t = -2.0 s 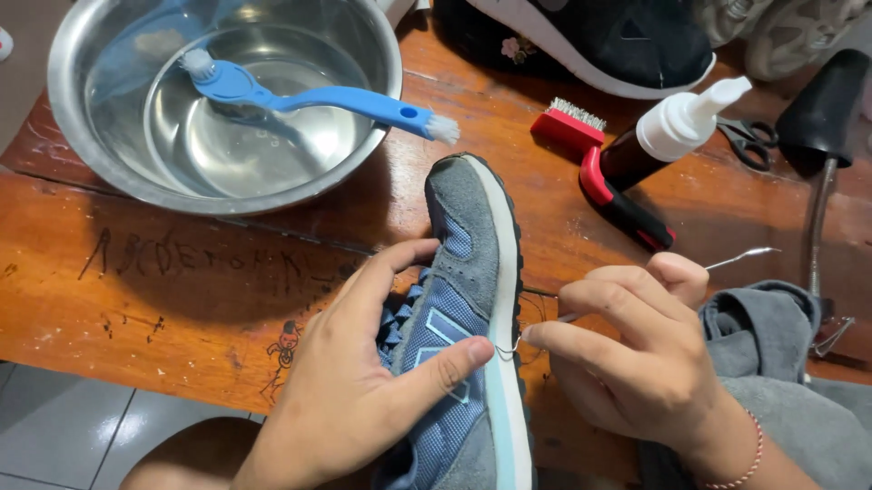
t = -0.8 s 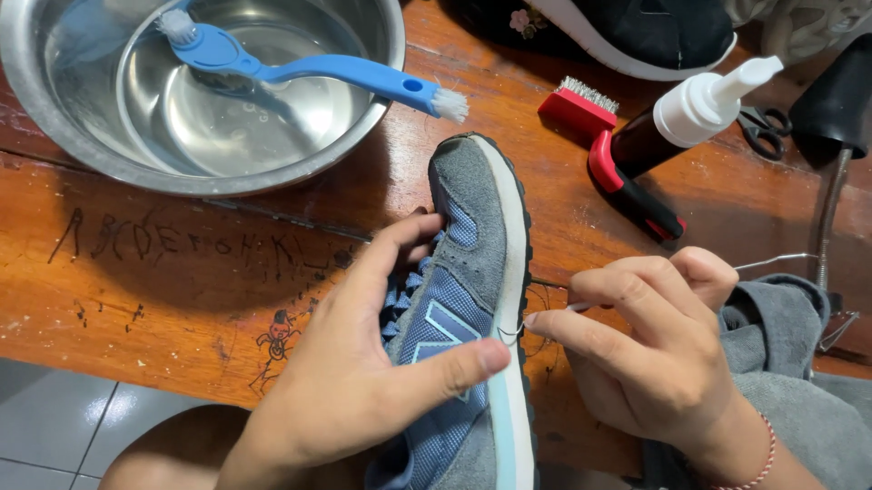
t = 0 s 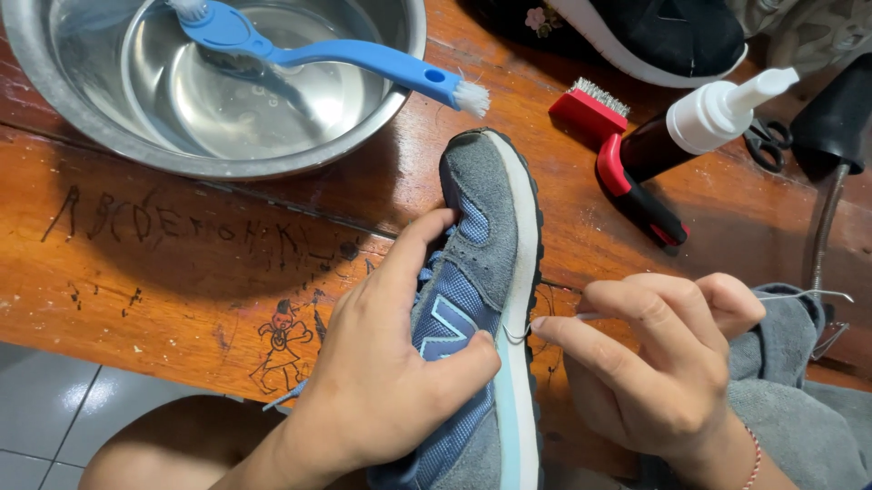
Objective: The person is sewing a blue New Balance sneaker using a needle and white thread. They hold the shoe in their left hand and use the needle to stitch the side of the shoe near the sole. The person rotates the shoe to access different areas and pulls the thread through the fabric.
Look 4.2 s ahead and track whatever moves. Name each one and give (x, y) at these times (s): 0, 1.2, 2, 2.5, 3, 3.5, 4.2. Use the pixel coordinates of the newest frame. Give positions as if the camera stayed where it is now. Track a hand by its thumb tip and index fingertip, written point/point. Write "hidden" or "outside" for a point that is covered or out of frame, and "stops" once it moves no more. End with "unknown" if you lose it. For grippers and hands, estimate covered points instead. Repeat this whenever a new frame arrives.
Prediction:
blue New Balance sneaker: (477, 324) (474, 321) (479, 321) (478, 324) (475, 317) (469, 317) (388, 355)
double-ended hooked metal needle tool: (668, 308) (655, 303) (621, 319) (645, 299) (668, 259) (682, 243) (633, 302)
left hand: (485, 335)/(454, 210) (486, 333)/(453, 206) (507, 330)/(450, 207) (504, 332)/(453, 210) (498, 325)/(452, 207) (494, 322)/(447, 202) (403, 367)/(357, 224)
right hand: (584, 318)/(543, 329) (581, 315)/(534, 331) (508, 330)/(529, 330) (578, 307)/(594, 327) (613, 262)/(612, 283) (628, 238)/(626, 215) (563, 301)/(547, 316)

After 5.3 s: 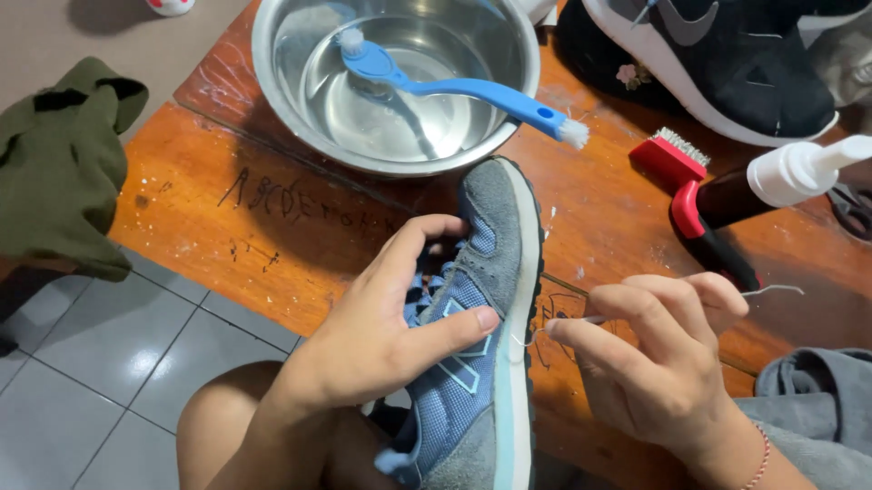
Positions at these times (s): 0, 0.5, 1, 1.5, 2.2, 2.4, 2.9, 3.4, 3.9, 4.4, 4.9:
blue New Balance sneaker: (474, 333) (475, 340) (485, 324) (447, 399) outside outside outside outside (529, 360) (535, 334) (539, 321)
double-ended hooked metal needle tool: (657, 309) (670, 317) (662, 310) (623, 368) outside outside outside outside (738, 333) (719, 319) (712, 317)
left hand: (488, 318)/(464, 230) (491, 339)/(464, 210) (497, 328)/(466, 203) (461, 402)/(418, 272) outside outside outside outside/(56, 436) (546, 352)/(524, 237) (547, 321)/(528, 216) (566, 354)/(528, 214)
right hand: (589, 321)/(557, 332) (611, 331)/(564, 340) (588, 331)/(553, 337) (553, 372)/(521, 392) outside outside outside outside (660, 351)/(649, 359) (630, 337)/(608, 338) (643, 328)/(602, 338)

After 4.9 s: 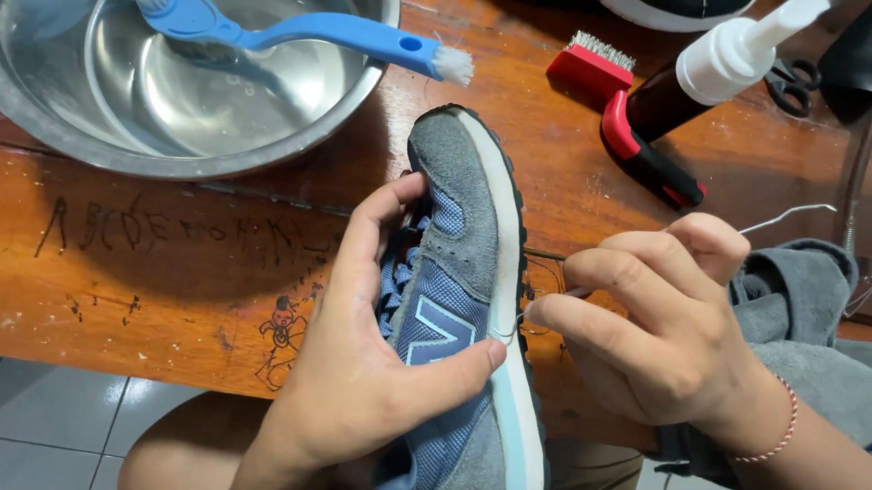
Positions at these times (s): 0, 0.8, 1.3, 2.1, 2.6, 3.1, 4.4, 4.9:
double-ended hooked metal needle tool: (657, 267) (674, 276) (660, 288) (647, 287) (635, 282) (644, 291) (652, 297) (635, 289)
left hand: (497, 350)/(424, 183) (471, 328)/(426, 185) stops
right hand: (581, 296)/(540, 313) (579, 285)/(538, 310) (573, 336)/(535, 341) (576, 342)/(536, 345) (572, 346)/(527, 345) (579, 344)/(535, 349) (579, 346)/(528, 348) (577, 341)/(524, 346)

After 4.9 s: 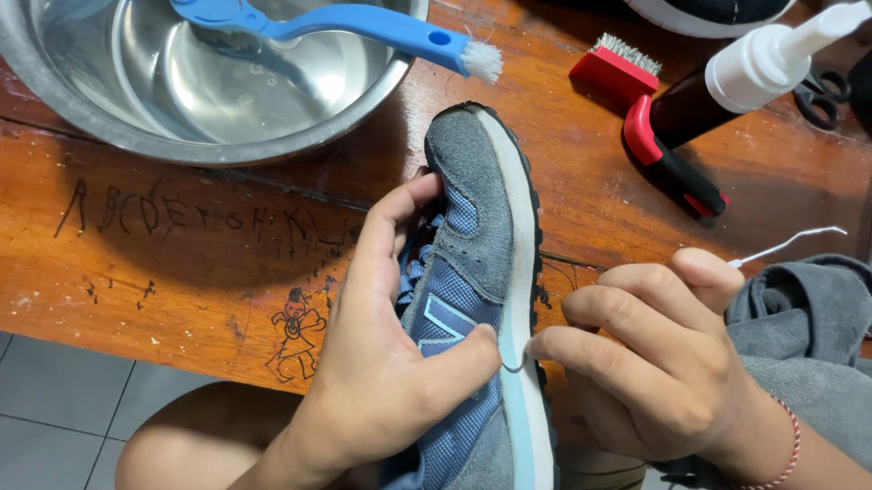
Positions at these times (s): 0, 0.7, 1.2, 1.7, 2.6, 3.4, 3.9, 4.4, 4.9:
double-ended hooked metal needle tool: (661, 293) (670, 298) (673, 298) (674, 297) (678, 298) (672, 299) stops

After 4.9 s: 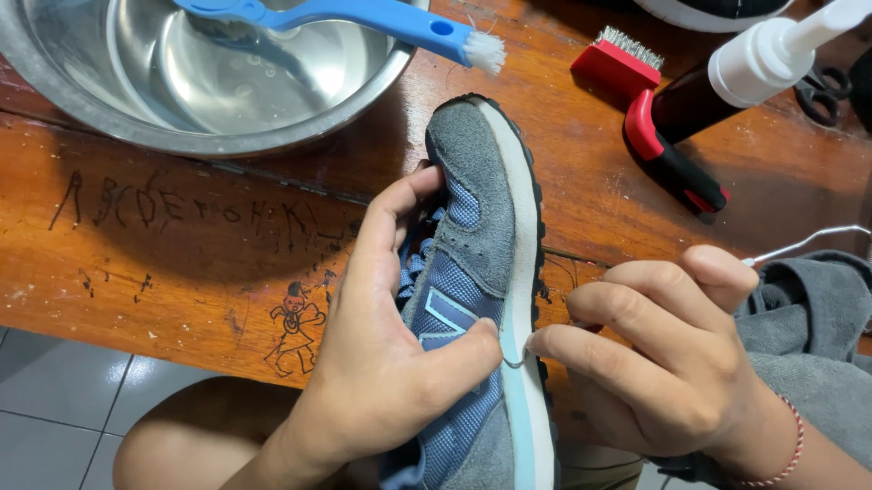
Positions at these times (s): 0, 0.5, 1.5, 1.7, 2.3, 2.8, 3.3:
blue New Balance sneaker: (476, 305) (477, 304) (540, 347) (580, 354) (642, 392) stops
double-ended hooked metal needle tool: (668, 293) (673, 293) (741, 278) (862, 310) outside outside outside
left hand: (489, 317)/(445, 173) (490, 319)/(447, 174) (551, 341)/(495, 208) (595, 356)/(537, 218) outside/(808, 439) outside outside
right hand: (602, 342)/(543, 342) (604, 335)/(546, 342) (695, 302)/(626, 294) (794, 309)/(738, 314) outside outside outside

